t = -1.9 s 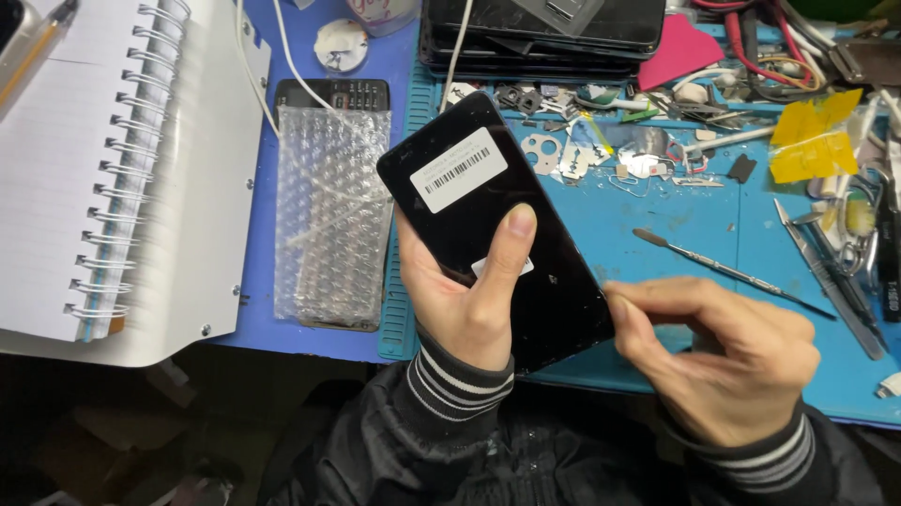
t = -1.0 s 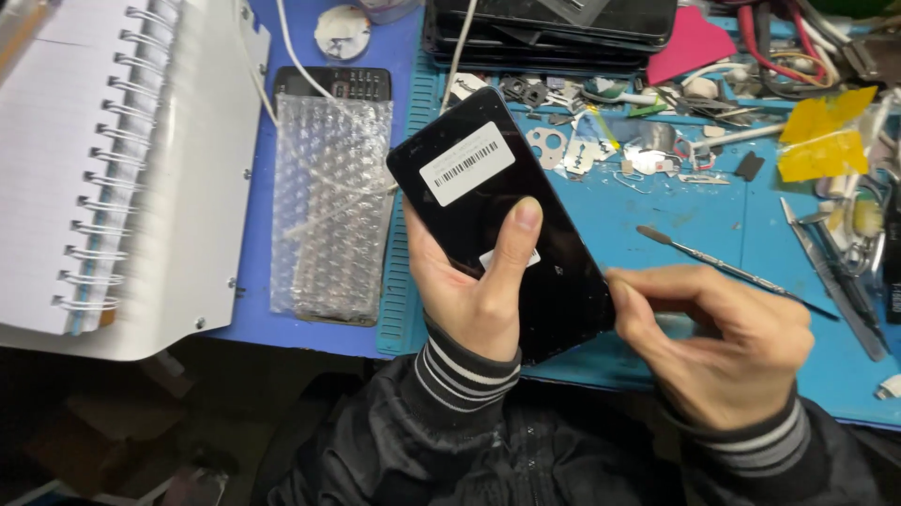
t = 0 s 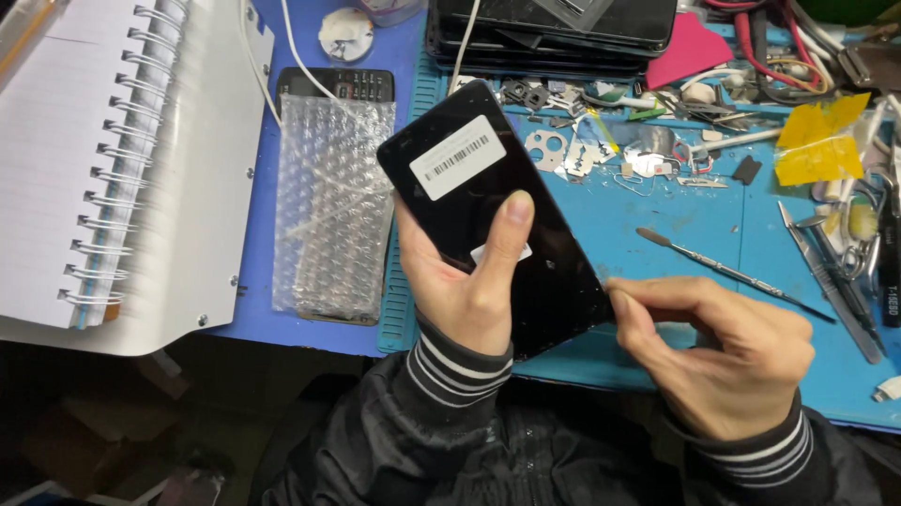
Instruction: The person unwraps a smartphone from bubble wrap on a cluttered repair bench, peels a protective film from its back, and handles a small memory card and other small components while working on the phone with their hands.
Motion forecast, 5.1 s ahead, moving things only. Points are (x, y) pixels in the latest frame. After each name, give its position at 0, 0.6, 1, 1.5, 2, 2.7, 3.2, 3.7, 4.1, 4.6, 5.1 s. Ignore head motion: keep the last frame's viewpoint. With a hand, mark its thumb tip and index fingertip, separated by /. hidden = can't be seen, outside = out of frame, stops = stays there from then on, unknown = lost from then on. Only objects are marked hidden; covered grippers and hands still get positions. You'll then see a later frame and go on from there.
black smartphone with barcode stickers: (497, 221) (501, 223) (502, 228) (504, 226) (508, 228) (507, 224) (503, 222) (498, 224) (513, 229) (504, 225) (494, 221)
right hand: (619, 294)/(632, 279) (616, 282)/(629, 265) (618, 290)/(629, 275) (619, 291)/(633, 274) (616, 285)/(630, 267) (616, 282)/(628, 266) (614, 286)/(627, 268) (614, 292)/(626, 274) (613, 271)/(628, 252) (610, 279)/(626, 262) (611, 291)/(624, 272)

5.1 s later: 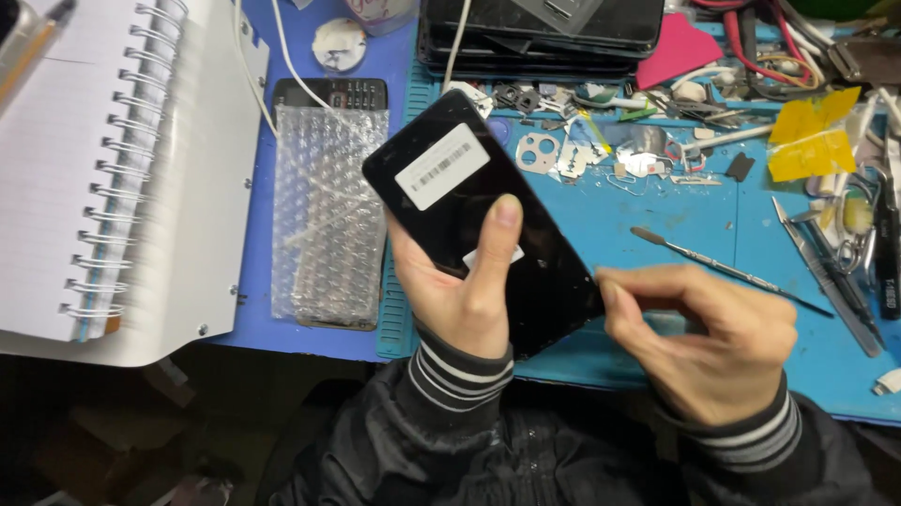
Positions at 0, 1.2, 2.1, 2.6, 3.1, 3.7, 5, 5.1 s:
black smartphone with barcode stickers: (484, 225) (495, 229) (488, 231) (477, 226) (511, 245) (498, 234) (511, 237) (513, 237)
left hand: (513, 214)/(458, 166) (516, 214)/(463, 164) (512, 214)/(457, 161) (493, 202)/(445, 155) (536, 232)/(493, 173) (517, 215)/(482, 168) (541, 237)/(485, 168) (544, 240)/(490, 169)
right hand: (605, 291)/(617, 272) (598, 278)/(612, 260) (603, 284)/(617, 265) (622, 308)/(641, 272) (579, 298)/(596, 239) (648, 302)/(646, 269) (617, 326)/(628, 307) (612, 312)/(625, 292)

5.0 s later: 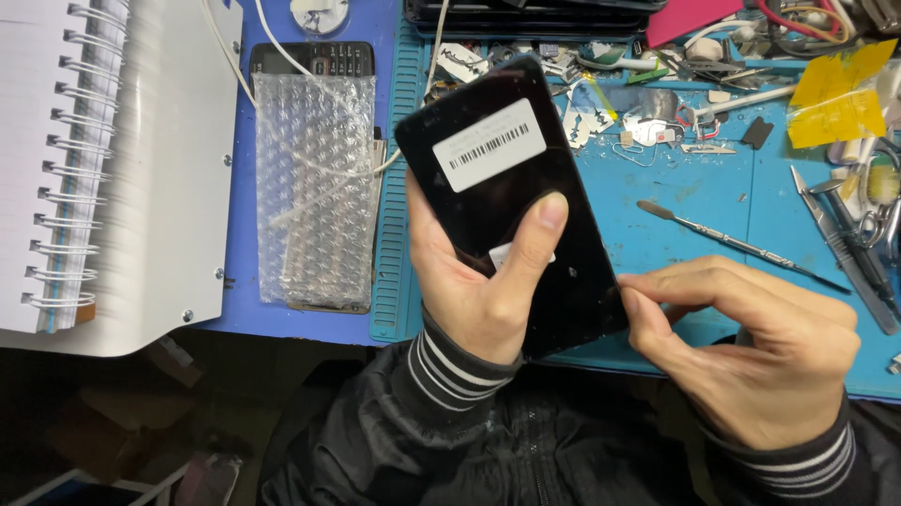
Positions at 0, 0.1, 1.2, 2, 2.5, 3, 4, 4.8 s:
black smartphone with barcode stickers: (515, 211) (517, 211) (538, 254) (529, 252) (538, 253) (522, 241) (527, 227) (522, 228)
left hand: (548, 210)/(487, 134) (551, 213)/(492, 135) (565, 226)/(511, 145) (563, 225)/(504, 146) (569, 228)/(520, 152) (556, 218)/(495, 141) (562, 211)/(510, 144) (557, 214)/(504, 144)
right hand: (628, 305)/(640, 285) (623, 290)/(637, 269) (628, 280)/(636, 264) (623, 278)/(632, 265) (626, 275)/(638, 262) (621, 267)/(633, 262) (619, 255)/(634, 250) (614, 259)/(626, 252)

